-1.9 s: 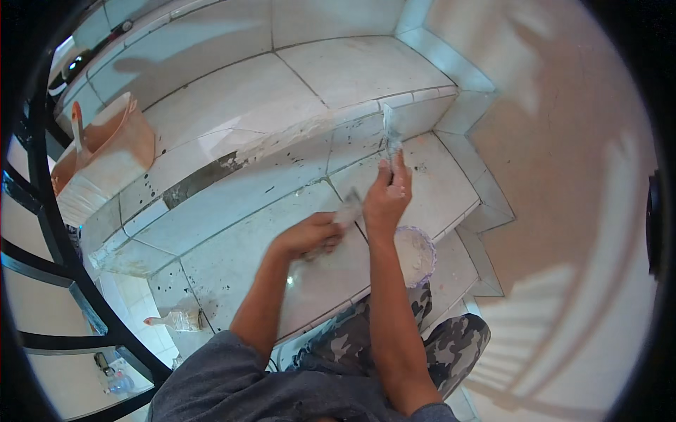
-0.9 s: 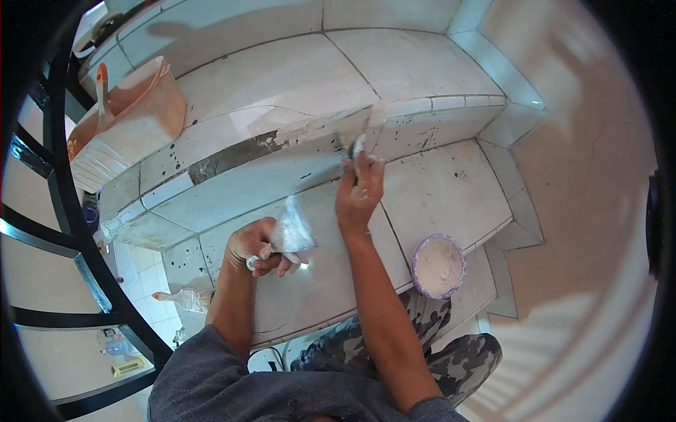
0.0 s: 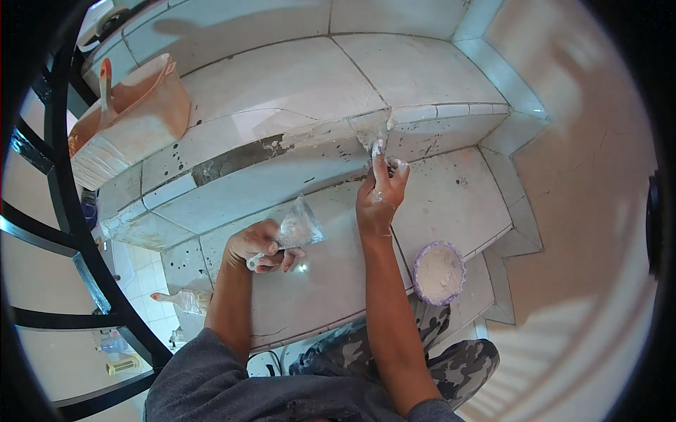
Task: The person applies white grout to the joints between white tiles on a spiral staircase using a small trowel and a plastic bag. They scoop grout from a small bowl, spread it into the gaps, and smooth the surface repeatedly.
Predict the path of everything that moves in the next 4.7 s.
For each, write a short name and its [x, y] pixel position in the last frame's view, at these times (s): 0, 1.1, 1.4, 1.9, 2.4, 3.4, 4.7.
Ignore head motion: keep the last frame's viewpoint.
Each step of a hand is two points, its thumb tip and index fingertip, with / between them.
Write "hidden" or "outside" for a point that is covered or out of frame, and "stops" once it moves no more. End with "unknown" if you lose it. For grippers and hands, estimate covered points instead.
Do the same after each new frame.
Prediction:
putty knife with brown wooden handle: [375, 145] [342, 156] [346, 172] [345, 174] [345, 184] [392, 162] [405, 257]
putty knife with grout-covered pale handle: [283, 241] [291, 238] [290, 239] [291, 238] [292, 238] [294, 240] [346, 261]
left hand: [272, 247]/[298, 252] [281, 238]/[301, 254] [281, 239]/[300, 255] [281, 239]/[301, 255] [282, 239]/[301, 255] [286, 242]/[304, 257] [339, 258]/[346, 267]
right hand: [375, 171]/[377, 148] [351, 159]/[343, 165] [349, 181]/[342, 186] [348, 180]/[343, 188] [351, 190]/[343, 198] [396, 184]/[403, 166] [425, 275]/[416, 264]

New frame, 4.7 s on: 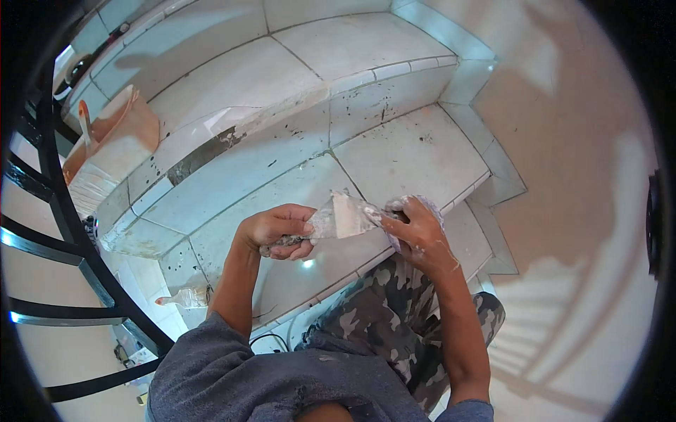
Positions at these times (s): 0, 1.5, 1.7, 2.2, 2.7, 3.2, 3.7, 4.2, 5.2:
putty knife with brown wooden handle: [370, 214] [397, 240] [394, 238] [380, 245] [308, 167] [271, 160] [279, 159] [278, 153] [440, 234]
putty knife with grout-covered pale handle: [314, 229] [334, 203] [346, 214] [335, 204] [267, 231] [240, 241] [259, 246] [279, 254] [373, 209]
left hand: [306, 227]/[316, 235] [331, 215]/[335, 214] [336, 225]/[348, 213] [320, 209]/[329, 199] [270, 232]/[272, 243] [238, 241]/[244, 250] [255, 250]/[260, 258] [275, 258]/[278, 265] [385, 216]/[380, 221]
right hand: [395, 230]/[380, 218] [408, 253]/[404, 244] [399, 250]/[394, 246] [389, 257]/[382, 253] [312, 195]/[309, 173] [276, 187]/[272, 168] [284, 185]/[279, 167] [289, 177]/[279, 160] [447, 246]/[446, 236]

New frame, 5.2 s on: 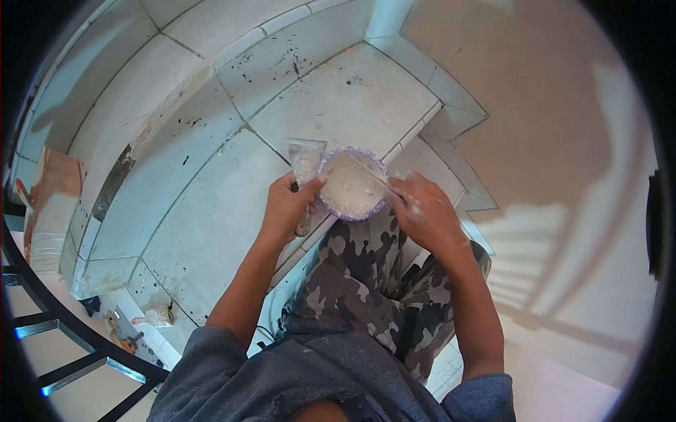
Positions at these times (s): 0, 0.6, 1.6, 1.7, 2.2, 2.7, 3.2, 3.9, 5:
putty knife with brown wooden handle: [387, 186] [362, 188] [348, 176] [335, 179] [325, 192] [331, 204] [339, 203] [357, 200] [355, 237]
putty knife with grout-covered pale handle: [304, 175] [301, 171] [302, 138] [296, 139] [302, 141] [305, 147] [306, 151] [313, 150] [329, 165]
small purple bowl of grout: [353, 184] [352, 191] [337, 177] [331, 178] [322, 194] [321, 200] [327, 200] [335, 198] [346, 210]
left hand: [319, 180]/[316, 186] [322, 171]/[318, 175] [322, 146]/[317, 152] [320, 146]/[314, 155] [325, 155]/[314, 163] [327, 161]/[321, 166] [327, 164]/[318, 167] [331, 164]/[323, 166] [343, 177]/[336, 173]
right hand: [397, 198]/[394, 186] [383, 210]/[378, 198] [372, 197]/[359, 183] [364, 201]/[346, 188] [363, 203]/[340, 197] [363, 217]/[348, 212] [370, 224]/[354, 211] [385, 226]/[366, 207] [368, 251]/[361, 237]

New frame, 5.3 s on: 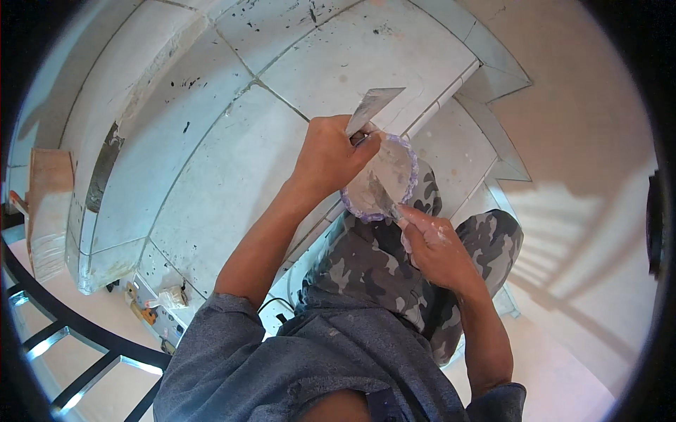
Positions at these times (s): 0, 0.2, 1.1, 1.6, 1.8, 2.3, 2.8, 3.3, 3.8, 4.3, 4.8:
putty knife with brown wooden handle: [391, 208] [396, 213] [379, 209] [356, 191] [310, 160] [131, 138] [162, 160] [145, 126] [167, 153] [108, 124] [116, 101]
putty knife with grout-covered pale handle: [356, 124] [352, 126] [316, 117] [279, 126] [261, 126] [232, 114] [249, 122] [255, 184] [245, 122] [249, 127] [250, 128]
small purple bowl of grout: [379, 176] [376, 177] [367, 160] [337, 160] [318, 169] [323, 166] stops
left hand: [374, 139]/[366, 134] [373, 140]/[365, 135] [348, 122]/[341, 129] [308, 120]/[310, 134] [280, 124]/[288, 141] [231, 126]/[236, 112] [262, 130]/[286, 125] [259, 139]/[272, 120] [266, 138]/[281, 122] [259, 125]/[283, 127] [260, 126]/[285, 128]
right hand: [406, 223]/[397, 211] [409, 218]/[396, 212] [393, 209]/[375, 202] [378, 192]/[355, 184] [330, 159]/[304, 155] [161, 160]/[136, 133] [196, 183]/[164, 161] [178, 154]/[146, 128] [201, 176]/[171, 153] [117, 121]/[109, 111] [123, 71]/[119, 79]

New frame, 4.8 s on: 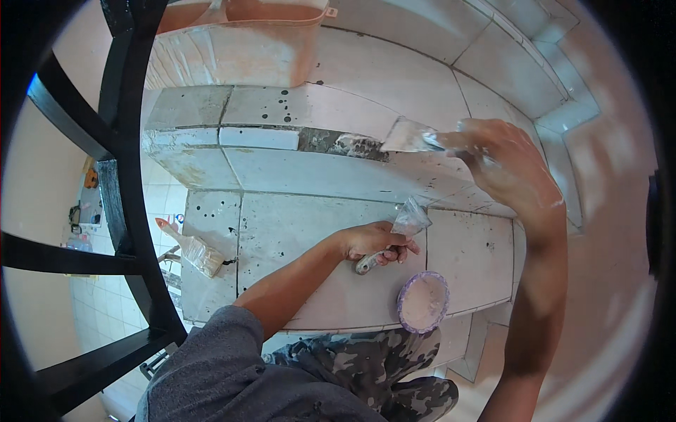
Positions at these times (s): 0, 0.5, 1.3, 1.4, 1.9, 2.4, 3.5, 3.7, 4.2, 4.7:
putty knife with brown wooden handle: [426, 140] [456, 149] [410, 116] [413, 111] [493, 129] [466, 172] [457, 144] [433, 155] [434, 166] [443, 170]
right hand: [463, 152]/[448, 139] [478, 158]/[467, 137] [428, 95]/[411, 104] [433, 90]/[418, 94] [505, 152]/[501, 134] [469, 195]/[472, 177] [466, 151]/[462, 141] [442, 164]/[438, 151] [447, 191]/[446, 174] [452, 192]/[451, 176]

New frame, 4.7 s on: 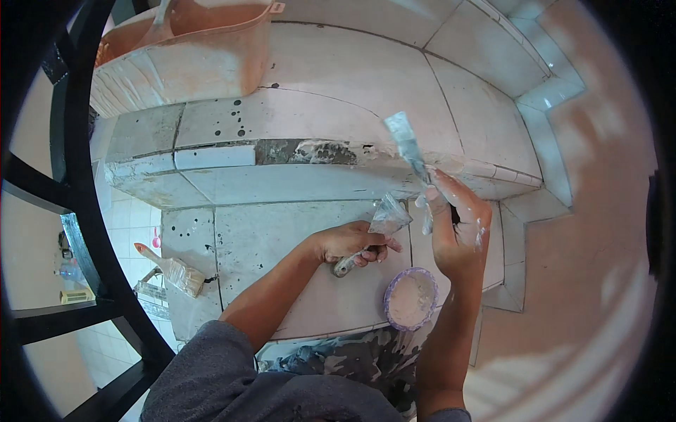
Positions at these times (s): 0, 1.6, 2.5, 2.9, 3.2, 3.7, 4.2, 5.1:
putty knife with brown wooden handle: [418, 167] [433, 172] [384, 168] [431, 144] [413, 169] [415, 123] [408, 114] [475, 165]
putty knife with grout-covered pale handle: [377, 229] [378, 228] [350, 260] [376, 230] stops
left hand: [390, 237]/[396, 252] [389, 239]/[395, 251] [381, 240]/[379, 248] [390, 237]/[395, 250] [384, 239]/[389, 252] [388, 237]/[393, 249] stops
right hand: [430, 191]/[428, 173] [429, 195]/[432, 177] [386, 196]/[389, 178] [434, 164]/[435, 151] [418, 198]/[419, 180] [431, 136]/[425, 124] [450, 111]/[429, 107] [498, 188]/[485, 168]

